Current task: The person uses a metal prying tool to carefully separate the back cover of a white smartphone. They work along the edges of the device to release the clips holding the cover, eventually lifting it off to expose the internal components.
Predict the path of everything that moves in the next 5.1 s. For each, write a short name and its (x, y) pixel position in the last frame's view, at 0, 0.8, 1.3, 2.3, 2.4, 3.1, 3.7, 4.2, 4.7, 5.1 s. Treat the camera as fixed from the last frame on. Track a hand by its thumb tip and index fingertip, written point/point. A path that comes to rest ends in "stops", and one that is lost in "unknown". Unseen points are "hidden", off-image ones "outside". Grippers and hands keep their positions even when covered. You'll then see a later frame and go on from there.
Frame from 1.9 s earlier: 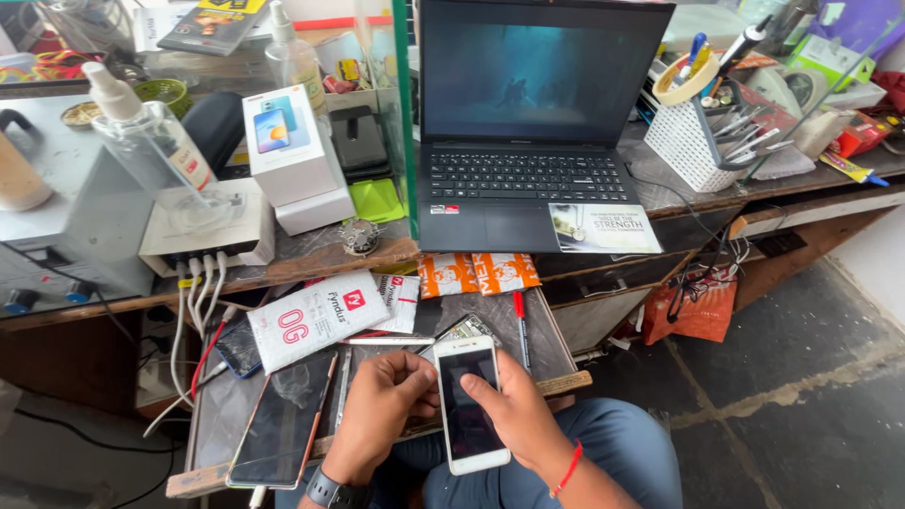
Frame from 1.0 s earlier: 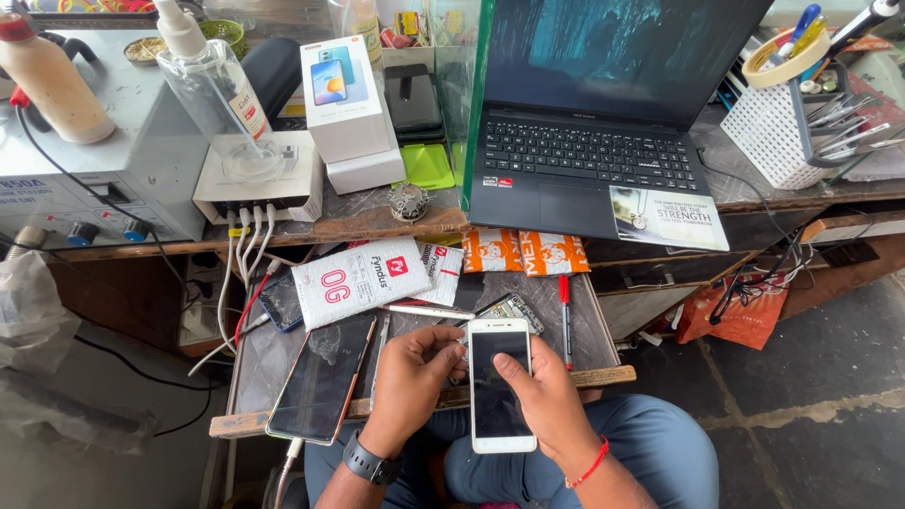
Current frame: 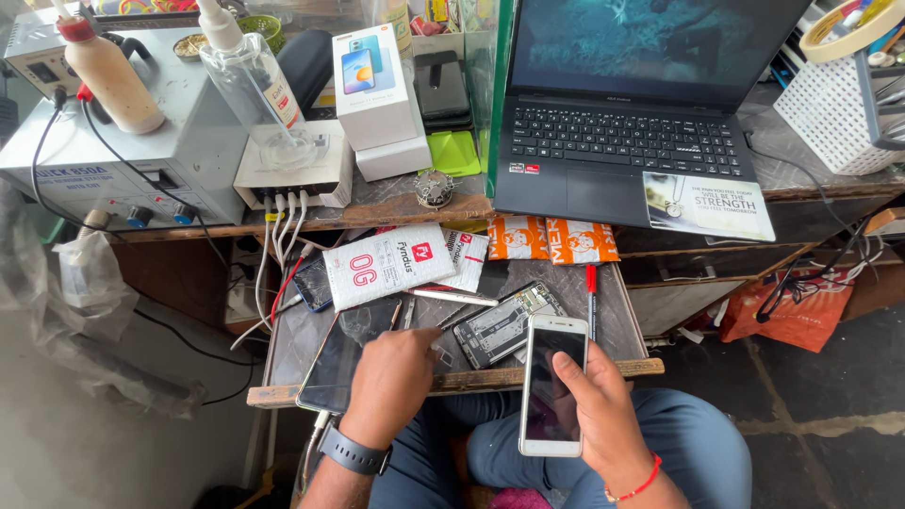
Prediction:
white smartphone: (554, 386) (582, 398) (578, 404) (582, 375) (584, 376) (588, 366) (599, 369) (611, 368) (593, 365) (589, 371)
metal prying tool: (407, 318) (458, 336) (491, 349) (487, 376) (488, 379) (495, 367) (511, 375) (493, 381) (483, 380) (485, 383)
left hand: (430, 353)/(437, 337) (404, 335)/(405, 325) (519, 366)/(498, 345) (540, 373)/(544, 363) (539, 374)/(543, 366) (538, 355)/(540, 344) (543, 354)/(539, 340) (540, 366)/(541, 355) (535, 371)/(537, 353) (534, 376)/(539, 365)
right hand: (559, 355)/(548, 337) (594, 362)/(578, 344) (602, 387)/(583, 371) (585, 378)/(590, 367) (584, 380)/(590, 368) (583, 377)/(588, 362) (587, 372)/(586, 357) (602, 371)/(604, 355) (583, 376)/(584, 365) (581, 378)/(591, 374)

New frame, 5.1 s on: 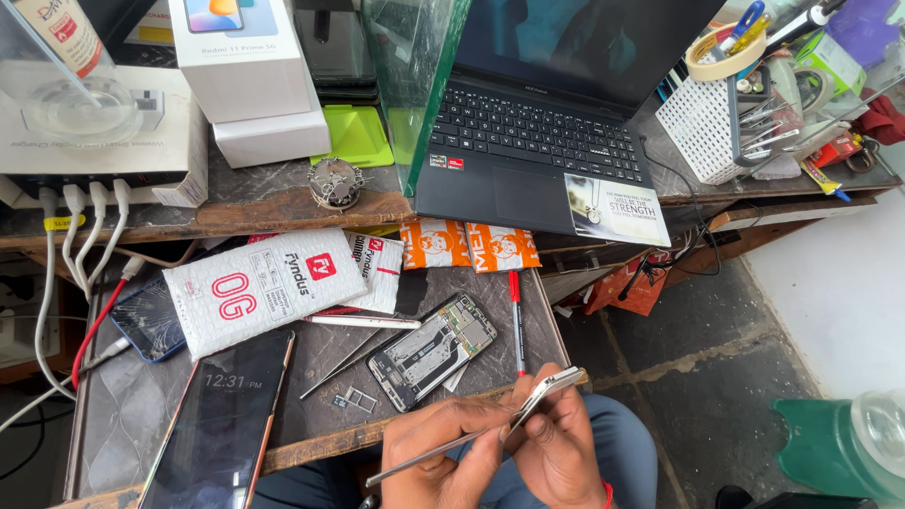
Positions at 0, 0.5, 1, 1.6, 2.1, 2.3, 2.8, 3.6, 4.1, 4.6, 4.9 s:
white smartphone: (537, 404) (540, 395) (549, 389) (565, 396) (552, 402) (552, 406) (544, 406) (549, 409) stops
metal prying tool: (438, 451) (452, 466) (497, 472) (479, 469) (450, 468) (443, 470) (449, 468) (468, 475) (476, 472) (460, 465) (485, 476)
left hand: (497, 433)/(502, 419) (504, 428)/(499, 415) (517, 419)/(510, 405) (520, 420)/(510, 418) (510, 438)/(508, 426) (508, 445)/(508, 431) (502, 440)/(496, 429) (513, 445)/(503, 434) (514, 437)/(503, 430) (500, 433)/(496, 422) (514, 419)/(503, 419)
right hand: (534, 417)/(535, 405) (531, 415)/(532, 401) (531, 401)/(527, 382) (558, 413)/(560, 392) (542, 420)/(548, 408) (544, 424)/(547, 410) (536, 426)/(540, 412) (535, 433)/(539, 418) (528, 426)/(533, 415) (525, 431)/(532, 413) (522, 425)/(527, 408)

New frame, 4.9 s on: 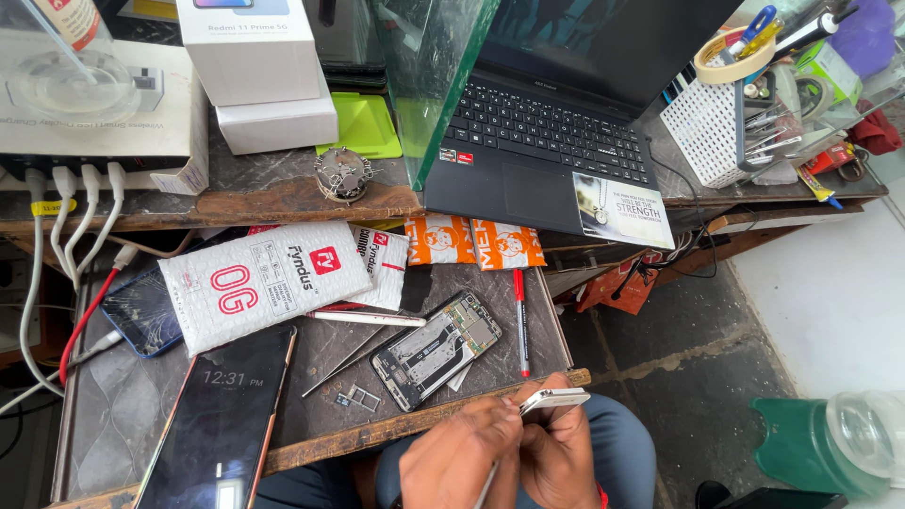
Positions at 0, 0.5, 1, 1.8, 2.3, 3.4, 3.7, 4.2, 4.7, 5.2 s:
white smartphone: (550, 403) (548, 407) (548, 411) (516, 410) (543, 425) (541, 424) (549, 430) (548, 450) (553, 463) (539, 462)
metal prying tool: (489, 479) (474, 474) (460, 469) (499, 481) (414, 472) (456, 482) (489, 500) (435, 485) (460, 500) (467, 498)
left hand: (518, 420)/(508, 421) (525, 418)/(515, 419) (510, 430)/(506, 419) (498, 482)/(489, 466) (497, 446)/(486, 438) (503, 443)/(492, 438) (527, 441)/(506, 454) (516, 465)/(503, 460) (527, 502)/(512, 483) (507, 456)/(509, 487)
right hand: (521, 424)/(526, 407) (513, 420)/(514, 398) (513, 429)/(526, 407) (522, 412)/(529, 395) (514, 439)/(527, 424) (511, 439)/(522, 426) (509, 445)/(525, 429) (511, 453)/(532, 437) (527, 465)/(539, 450) (552, 460)/(551, 464)

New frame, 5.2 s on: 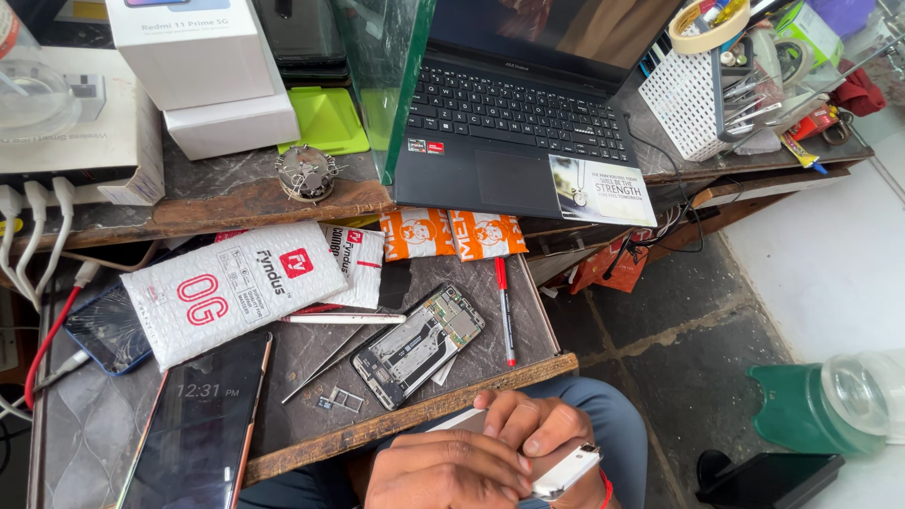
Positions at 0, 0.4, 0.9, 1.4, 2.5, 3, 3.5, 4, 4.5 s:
white smartphone: (530, 452) (557, 438) (555, 435) (551, 430) (562, 411) (562, 423) (564, 417) (558, 399) (560, 397)
metal prying tool: (455, 495) (461, 493) (486, 500) (477, 494) (490, 491) (489, 493) (480, 484) (496, 492) (471, 482)
left hand: (494, 451)/(499, 481) (527, 479)/(503, 465) (543, 480)/(516, 477) (525, 473)/(503, 471) (538, 439)/(516, 447) (538, 453)/(518, 459) (526, 466)/(509, 457) (529, 423)/(514, 430) (534, 421)/(516, 434)
right hand: (543, 450)/(542, 454) (571, 432)/(570, 428) (563, 435)/(562, 427) (557, 433)/(555, 422) (545, 419)/(558, 405) (541, 433)/(553, 414) (537, 424)/(554, 407) (530, 411)/(543, 398) (538, 415)/(548, 397)

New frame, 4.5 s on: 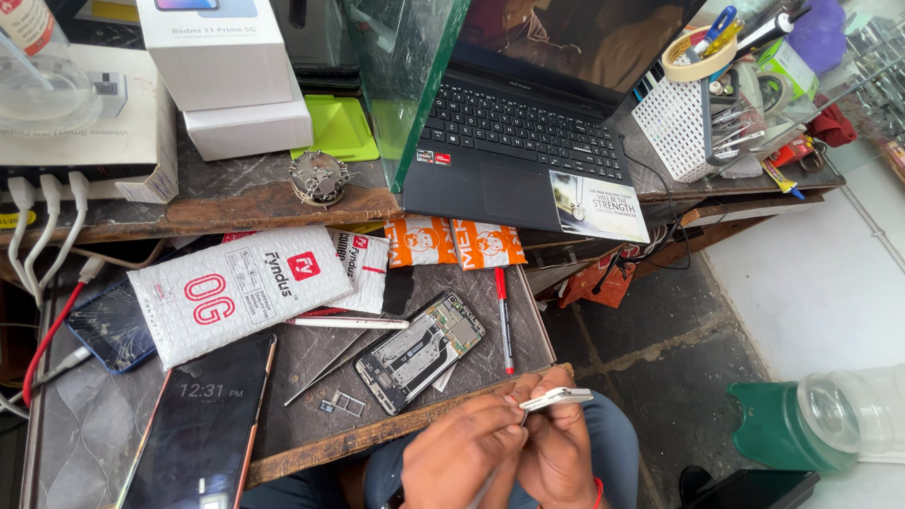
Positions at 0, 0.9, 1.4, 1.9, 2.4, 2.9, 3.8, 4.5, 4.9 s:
white smartphone: (552, 400) (580, 394) (589, 401) (593, 401) (597, 400) (600, 414) (613, 429) (592, 413) (587, 411)
metal prying tool: (468, 480) (425, 466) (458, 482) (484, 489) (484, 490) hidden hidden hidden hidden
left hand: (529, 420)/(512, 432) (495, 448)/(491, 437) (508, 460)/(497, 453) (522, 447)/(506, 451) (524, 442)/(507, 447) (535, 447)/(514, 454) (555, 479)/(528, 486) (574, 483)/(552, 485) (572, 487)/(546, 491)
right hand: (530, 418)/(540, 401) (610, 388)/(604, 367) (621, 396)/(614, 370) (622, 400)/(621, 373) (631, 399)/(628, 378) (627, 415)/(628, 392) (663, 424)/(635, 371) (665, 400)/(594, 345) (657, 386)/(588, 349)

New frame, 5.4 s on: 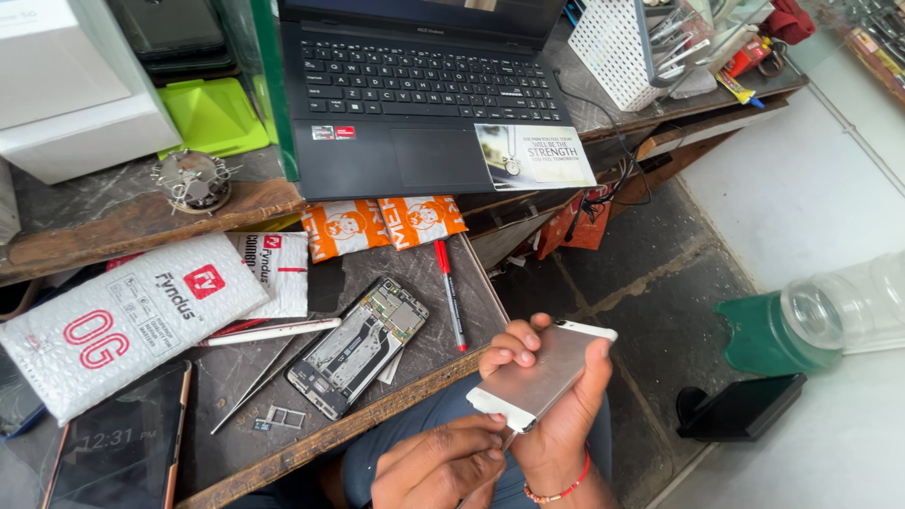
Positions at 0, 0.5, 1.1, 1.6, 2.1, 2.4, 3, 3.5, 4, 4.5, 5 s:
white smartphone: (543, 376) (522, 377) (522, 380) (533, 374) (532, 376) (515, 375) (530, 375) (533, 377) (523, 373) (527, 368) (546, 387)
metal prying tool: hidden (490, 433) (414, 478) (443, 478) (474, 461) (484, 424) (401, 483) (435, 479) (401, 486) (449, 474) (427, 485)
left hand: (507, 449)/(487, 462) (499, 445)/(482, 449) (474, 459)/(464, 447) (486, 457)/(464, 458) (505, 443)/(485, 449) (497, 429)/(477, 442) (471, 463)/(465, 449) (484, 456)/(474, 443) (464, 461)/(456, 445) (491, 435)/(475, 433) (496, 478)/(480, 443)
right hand: (610, 342)/(545, 326) (575, 341)/(520, 341) (574, 351)/(511, 334) (597, 337)/(522, 326) (596, 340)/(519, 329) (578, 345)/(508, 339) (592, 338)/(510, 319) (591, 338)/(511, 321) (572, 333)/(499, 321) (581, 332)/(509, 319) (589, 386)/(540, 312)

